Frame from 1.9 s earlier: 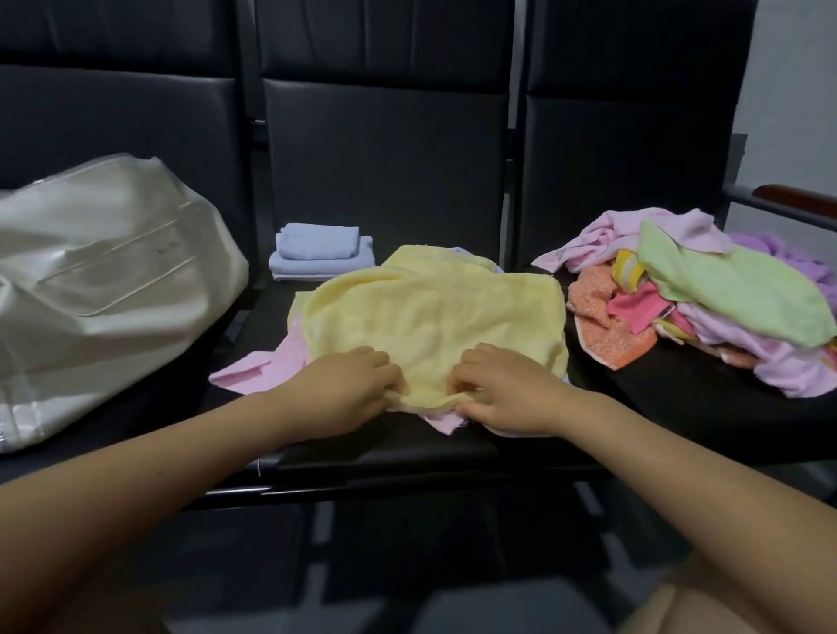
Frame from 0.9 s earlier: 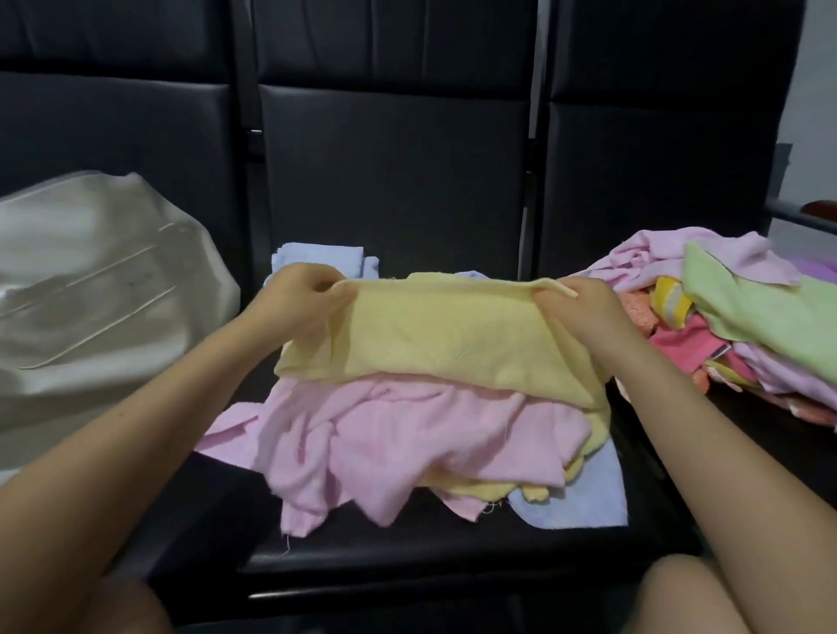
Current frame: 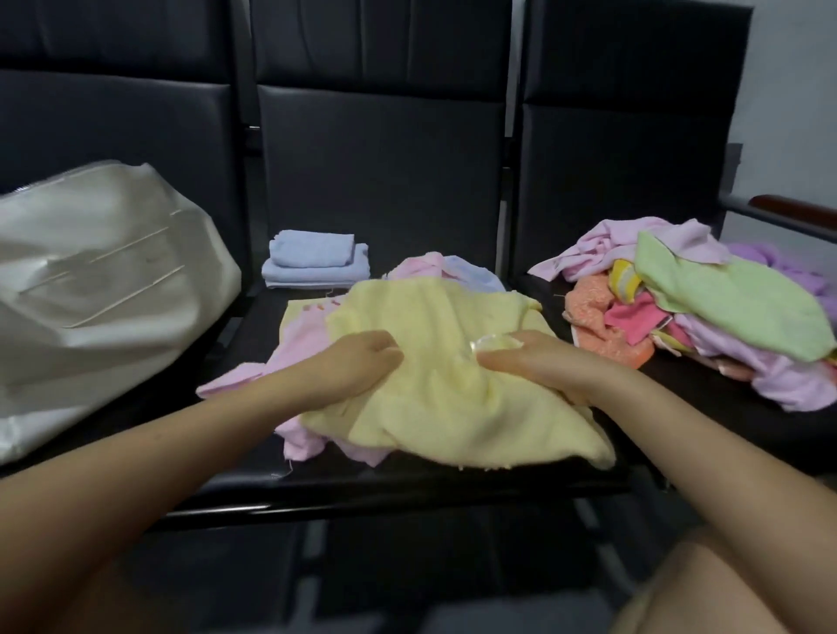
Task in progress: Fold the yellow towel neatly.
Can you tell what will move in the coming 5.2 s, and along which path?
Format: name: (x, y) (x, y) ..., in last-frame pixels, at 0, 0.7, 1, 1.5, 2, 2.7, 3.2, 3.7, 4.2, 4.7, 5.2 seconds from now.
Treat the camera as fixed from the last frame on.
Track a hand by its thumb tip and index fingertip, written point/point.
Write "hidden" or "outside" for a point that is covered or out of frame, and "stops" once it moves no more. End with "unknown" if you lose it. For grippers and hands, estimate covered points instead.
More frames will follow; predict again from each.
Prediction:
plain yellow towel: (442, 379) (440, 382) (441, 386) (441, 389) (445, 390) (447, 221) (430, 270) (424, 369) (419, 382) stops
left hand: (400, 347)/(400, 366) (347, 289)/(326, 312) (352, 271)/(339, 296) (369, 300)/(354, 317) (332, 324)/(299, 346) outside outside (302, 244)/(312, 241) (315, 278)/(313, 296) (384, 310)/(378, 323) (387, 462)/(405, 460)
right hand: (472, 351)/(468, 350) (504, 301)/(502, 293) (478, 330)/(485, 325) (492, 312)/(499, 317) (515, 311)/(529, 331) (623, 13)/(603, 16) outside (524, 245)/(522, 239) (489, 262)/(499, 260) (453, 321)/(453, 326) (441, 495)/(443, 462)

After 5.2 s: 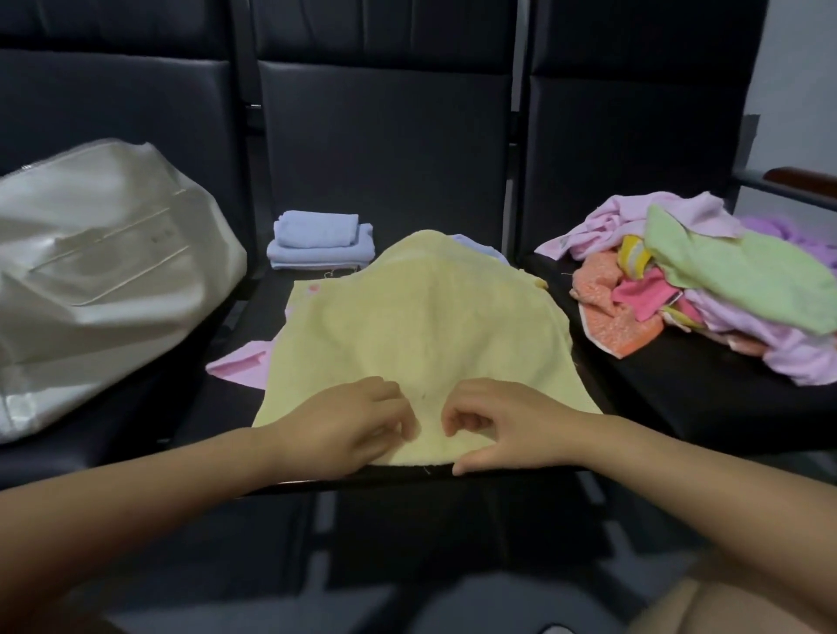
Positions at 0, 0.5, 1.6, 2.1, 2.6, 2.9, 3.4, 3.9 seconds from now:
plain yellow towel: (429, 353) (424, 324) (439, 353) (431, 322) (427, 303) (426, 312) (442, 304) (451, 293)
left hand: (395, 435)/(412, 433) (405, 383)/(392, 380) (353, 364)/(336, 393) (302, 262)/(302, 280) (316, 244)/(315, 260) (327, 286)/(326, 294) (358, 245)/(368, 252) (416, 265)/(437, 268)
right hand: (449, 467)/(450, 435) (449, 379)/(452, 380) (547, 361)/(550, 368) (554, 258)/(554, 282) (561, 269)/(566, 266) (518, 264)/(522, 280) (530, 271)/(540, 289) (512, 217)/(498, 223)

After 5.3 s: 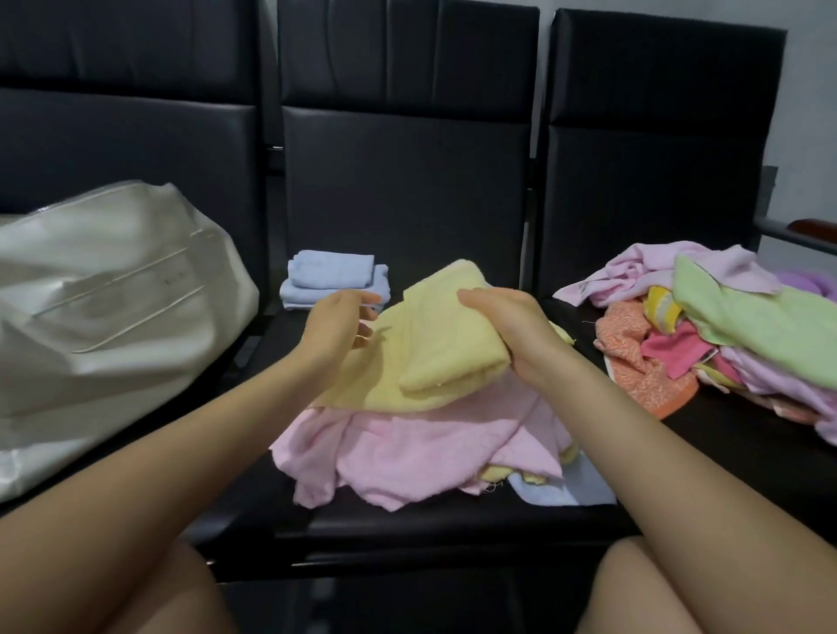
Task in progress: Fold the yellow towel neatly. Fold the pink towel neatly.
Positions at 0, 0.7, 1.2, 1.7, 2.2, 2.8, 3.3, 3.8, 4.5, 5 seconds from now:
plain yellow towel: (429, 346) (337, 351) (327, 349) (368, 328) (351, 273) (322, 250) (333, 251) stops
plain pink towel: (405, 451) (405, 451) (405, 451) (405, 451) (405, 451) (405, 451) (405, 451) (411, 407) (391, 396) (396, 382)
left hand: (360, 300)/(382, 301) (326, 318)/(324, 336) (314, 323)/(312, 354) (330, 270)/(363, 284) (337, 270)/(336, 276) (292, 251)/(288, 239) (334, 253)/(334, 248) (377, 316)/(380, 339) (350, 294)/(372, 322) (393, 276)/(413, 312)
right hand: (459, 292)/(457, 294) (364, 333)/(384, 356) (331, 324)/(342, 336) (392, 290)/(375, 304) (391, 292)/(384, 299) (371, 255)/(375, 233) (410, 233)/(404, 236) (433, 332)/(460, 344) (409, 285)/(427, 301) (410, 281)/(399, 265)

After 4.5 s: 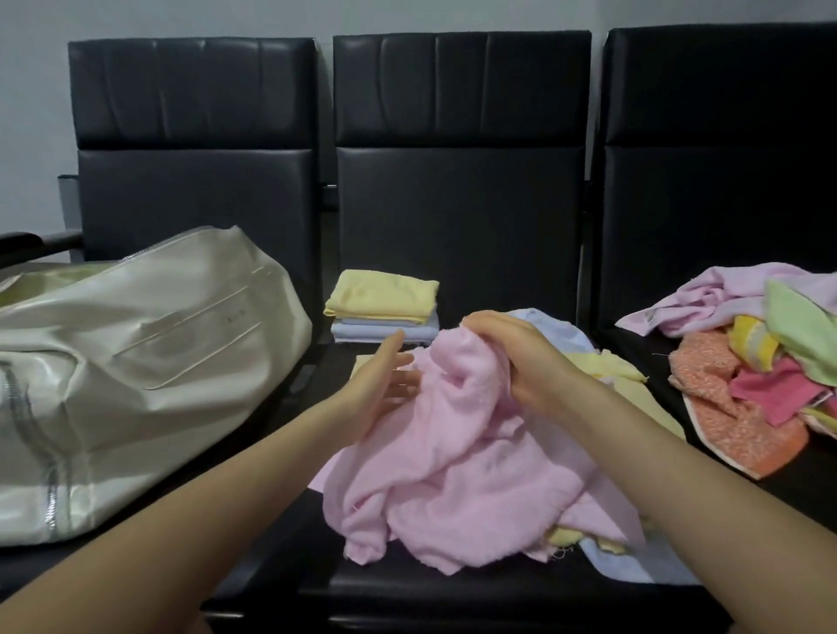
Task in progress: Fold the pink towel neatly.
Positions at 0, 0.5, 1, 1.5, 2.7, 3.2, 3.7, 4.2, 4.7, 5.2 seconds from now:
plain pink towel: (451, 457) (465, 454) (467, 442) (468, 427) (480, 432) (462, 439) (453, 463) (439, 443) (466, 425) (472, 433)
left hand: (401, 331)/(422, 358) (445, 313)/(465, 349) (432, 292)/(429, 339) (408, 314)/(392, 340) (400, 309)/(427, 324) (412, 383)/(405, 376) (348, 298)/(381, 315) (354, 266)/(358, 289) (380, 308)/(378, 311) (375, 283)/(385, 289)
right hand: (462, 323)/(484, 342) (465, 321)/(453, 304) (497, 308)/(489, 287) (552, 274)/(538, 279) (609, 345)/(603, 363) (478, 312)/(476, 332) (436, 382)/(465, 417) (422, 362)/(412, 382) (527, 304)/(504, 297) (568, 309)/(573, 319)

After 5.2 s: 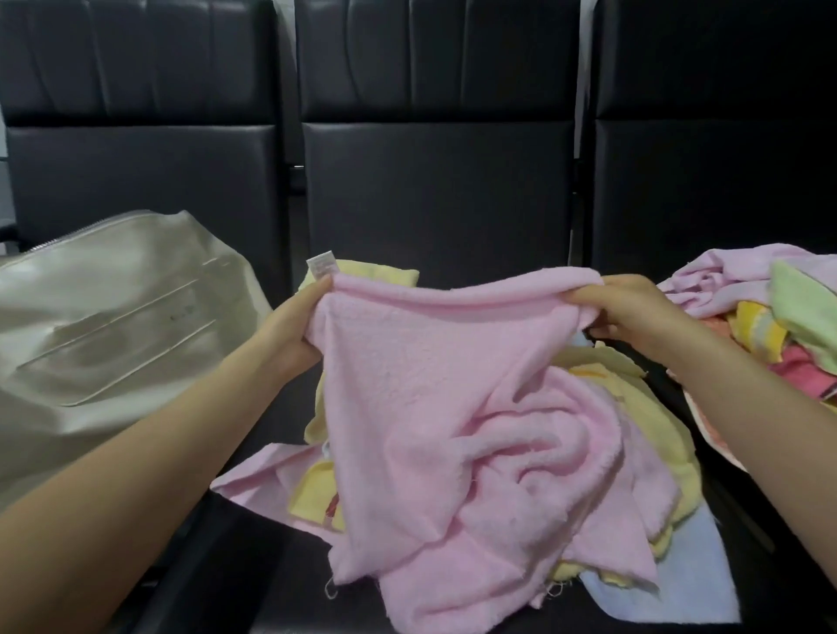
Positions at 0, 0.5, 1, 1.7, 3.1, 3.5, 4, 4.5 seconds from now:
plain pink towel: (458, 431) (475, 445) (473, 442) (480, 435) (493, 421) (473, 448) (475, 458) (493, 468)
left hand: (340, 273)/(354, 279) (383, 303)/(385, 311) (368, 380)/(365, 397) (343, 352)/(338, 405) (358, 320)/(374, 330) (361, 369)/(366, 373) (356, 419)/(367, 411) (456, 522)/(433, 510)
right hand: (561, 298)/(565, 309) (546, 303)/(548, 309) (578, 337)/(602, 360) (625, 333)/(643, 378) (663, 260)/(649, 270) (602, 357)/(586, 350) (606, 405)/(594, 404) (566, 447)/(573, 420)

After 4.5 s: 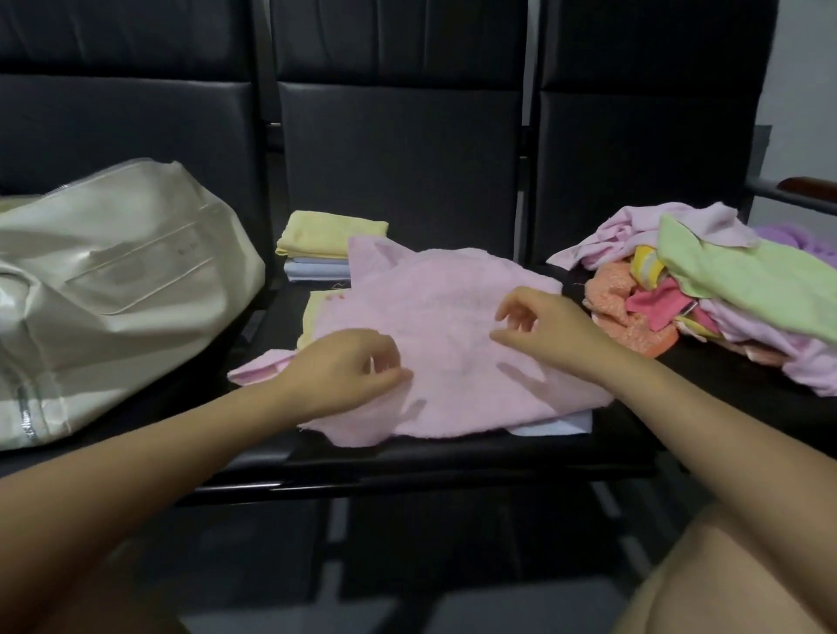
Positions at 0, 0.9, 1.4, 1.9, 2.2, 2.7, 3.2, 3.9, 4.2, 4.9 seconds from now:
plain pink towel: (438, 342) (431, 302) (436, 300) (461, 289) (455, 343) (446, 356) (437, 353) (435, 362) (437, 361) (434, 147)
left hand: (413, 374)/(398, 374) (389, 310)/(376, 313) (374, 279)/(367, 310) (373, 242)/(382, 262) (395, 324)/(376, 352) (362, 289)/(370, 313) (364, 292)/(358, 312) (360, 311)/(349, 323) (340, 304)/(312, 318) outside
right hand: (490, 334)/(497, 318) (495, 291)/(475, 303) (508, 270)/(517, 285) (541, 241)/(533, 237) (520, 332)/(522, 344) (547, 303)/(539, 312) (525, 259)/(532, 281) (508, 269)/(511, 268) (513, 289)/(515, 298) outside

